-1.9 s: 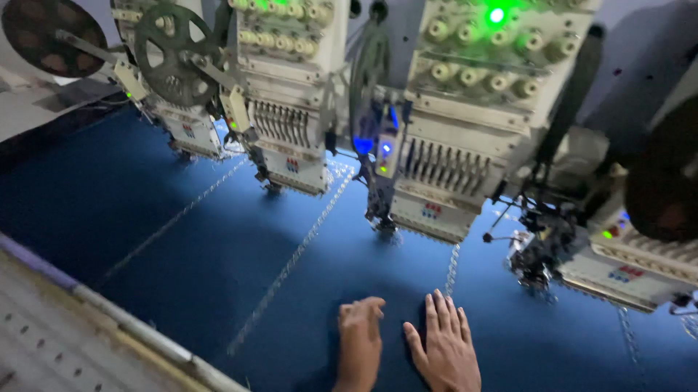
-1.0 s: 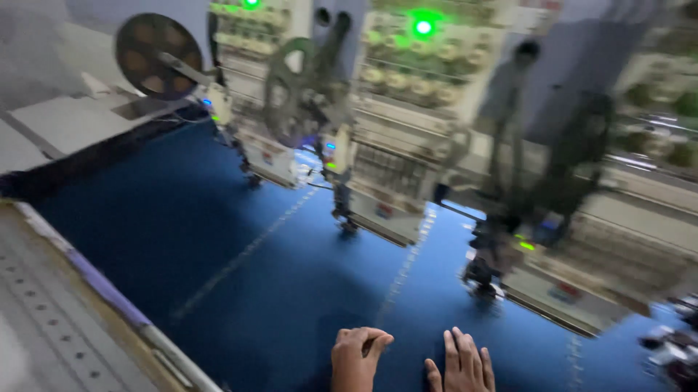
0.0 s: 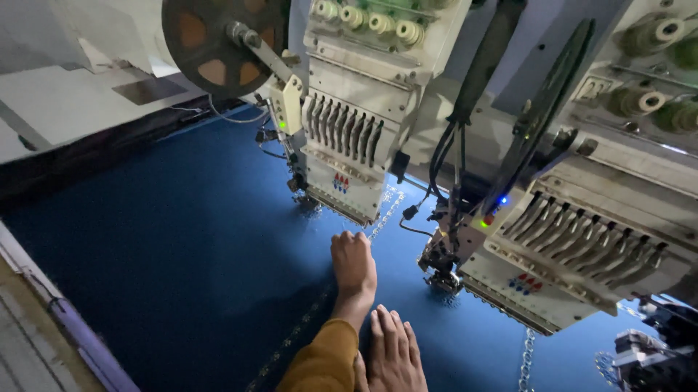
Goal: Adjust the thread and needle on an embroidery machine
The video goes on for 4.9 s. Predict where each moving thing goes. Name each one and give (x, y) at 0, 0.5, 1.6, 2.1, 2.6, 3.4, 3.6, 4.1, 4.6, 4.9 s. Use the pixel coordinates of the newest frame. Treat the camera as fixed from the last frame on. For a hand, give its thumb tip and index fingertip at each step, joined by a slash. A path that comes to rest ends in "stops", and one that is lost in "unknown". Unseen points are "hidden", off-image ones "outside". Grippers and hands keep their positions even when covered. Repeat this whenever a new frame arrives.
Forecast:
left hand: (358, 246)/(364, 243) (361, 247)/(369, 246) (289, 227)/(290, 231) (289, 221)/(292, 231) (293, 221)/(290, 222) (279, 227)/(290, 226) (281, 226)/(291, 225) (282, 235)/(292, 230) (338, 269)/(348, 250) (355, 240)/(338, 215)
right hand: (355, 352)/(372, 313) (349, 348)/(372, 309) (299, 346)/(332, 303) (287, 338)/(319, 297) (269, 334)/(307, 293) (242, 337)/(282, 292) (237, 337)/(278, 293) (240, 345)/(277, 295) (292, 367)/(314, 319) (296, 359)/(318, 311)

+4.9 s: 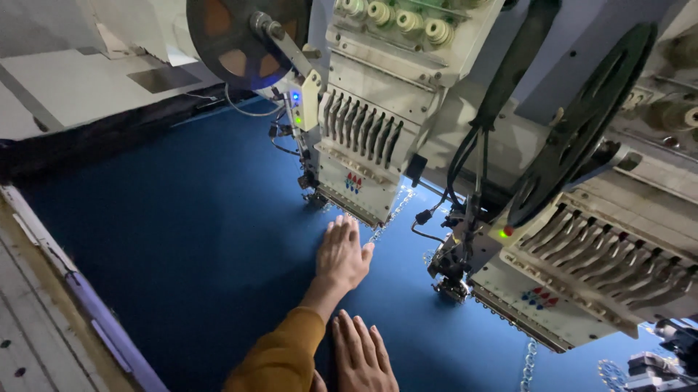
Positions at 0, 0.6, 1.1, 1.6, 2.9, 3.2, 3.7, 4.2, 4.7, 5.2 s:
left hand: (372, 244)/(355, 217) (386, 284)/(372, 246) (423, 379)/(427, 331) (475, 370)/(454, 311) outside outside outside outside outside outside
right hand: (310, 367)/(335, 318) (352, 362)/(358, 327) outside/(443, 377) outside outside outside outside outside outside outside

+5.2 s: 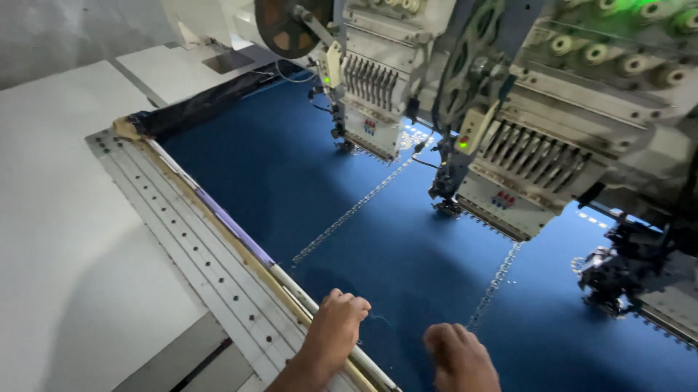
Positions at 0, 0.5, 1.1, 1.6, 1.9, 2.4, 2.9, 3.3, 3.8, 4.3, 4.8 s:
thin white embroidery thread: hidden hidden hidden hidden hidden (470, 225) (478, 210) (467, 212) (470, 210) (479, 214) (469, 211)
left hand: (365, 309)/(371, 307) (405, 333)/(404, 338) outside (487, 288)/(492, 298) (456, 218)/(463, 225) (460, 216)/(463, 225) (455, 203)/(456, 210) (447, 208)/(453, 206) (461, 216)/(472, 221) (468, 228)/(477, 239) (462, 222)/(471, 229)
right hand: (446, 354)/(426, 342) (477, 378)/(462, 373) outside (511, 300)/(505, 314) (488, 217)/(496, 215) (468, 237)/(469, 237) (481, 220)/(490, 222) (470, 211)/(469, 207) (441, 286)/(443, 288) (484, 202)/(486, 202) (481, 200)/(488, 204)

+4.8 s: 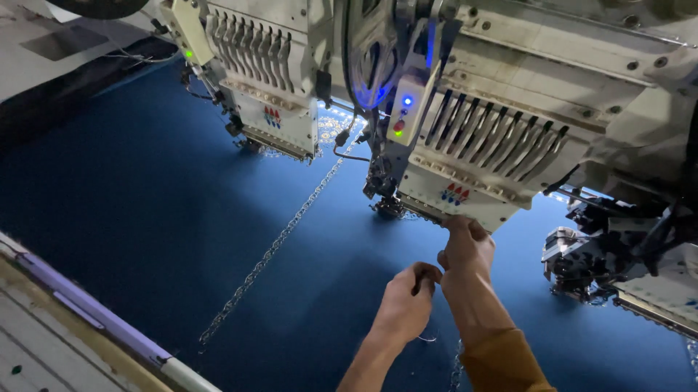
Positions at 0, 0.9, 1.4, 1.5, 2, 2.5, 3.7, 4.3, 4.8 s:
thin white embroidery thread: (437, 253) (410, 242) (407, 227) (408, 226) (415, 239) (411, 227) hidden (446, 257) (439, 270)
tuft of loose purple and white thread: (425, 339) (409, 322) (400, 313) (405, 317) (401, 307) (395, 332) (422, 325) (422, 314) (419, 319)
left hand: (430, 275)/(445, 282) (379, 248)/(389, 265) (377, 251)/(389, 263) (378, 251)/(388, 264) (399, 249)/(416, 254) (383, 277)/(401, 291) (407, 267)/(414, 273) (420, 239)/(442, 243) (426, 265)/(432, 272)
right hand: (450, 227)/(464, 237) (417, 231)/(422, 234) (416, 223)/(424, 230) (418, 223)/(428, 239) (405, 341)/(415, 341) (424, 213)/(414, 209) (455, 257)/(449, 259) (459, 309)/(451, 303) (456, 241)/(462, 238)

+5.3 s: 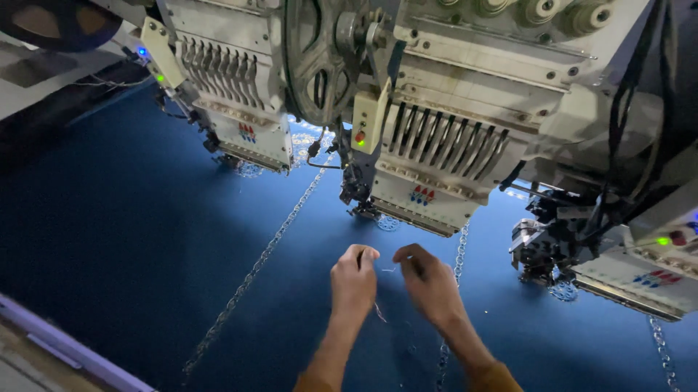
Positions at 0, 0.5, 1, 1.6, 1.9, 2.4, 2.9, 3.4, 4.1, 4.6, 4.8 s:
tuft of loose purple and white thread: (380, 311) (378, 312) (385, 312) hidden hidden hidden hidden (431, 368) (435, 376) (443, 379) (451, 388)
left hand: (366, 252)/(377, 257) (388, 254)/(396, 266) (391, 249)/(404, 259) (385, 256)/(392, 282) (398, 313)/(398, 305) outside/(499, 342) outside outside/(481, 385) (413, 379)/(418, 373) (432, 377)/(430, 375) (446, 378)/(448, 386)
right hand: (406, 260)/(395, 263) (392, 244)/(382, 239) (407, 214)/(395, 205) (396, 285)/(380, 329) (467, 308)/(449, 315) outside/(582, 384) outside outside/(517, 379) outside outside outside

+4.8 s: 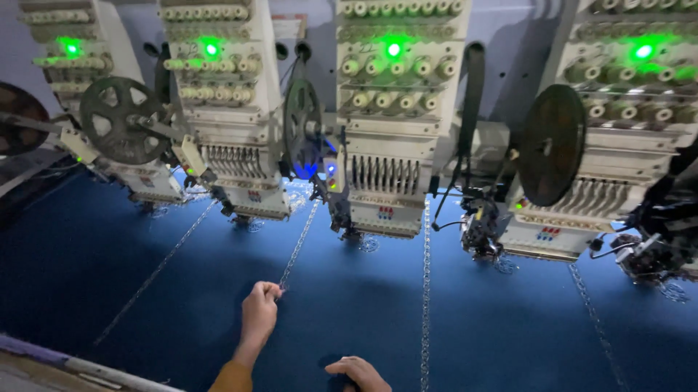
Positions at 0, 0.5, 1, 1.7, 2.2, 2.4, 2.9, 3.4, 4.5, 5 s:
left hand: (274, 286)/(279, 293) (308, 373)/(315, 375) outside outside outside outside outside outside (404, 360)/(404, 366) (419, 358)/(419, 365)
right hand: (336, 378)/(325, 365) (337, 374)/(326, 356) outside outside outside outside outside outside (444, 381)/(481, 364) (535, 387)/(565, 387)

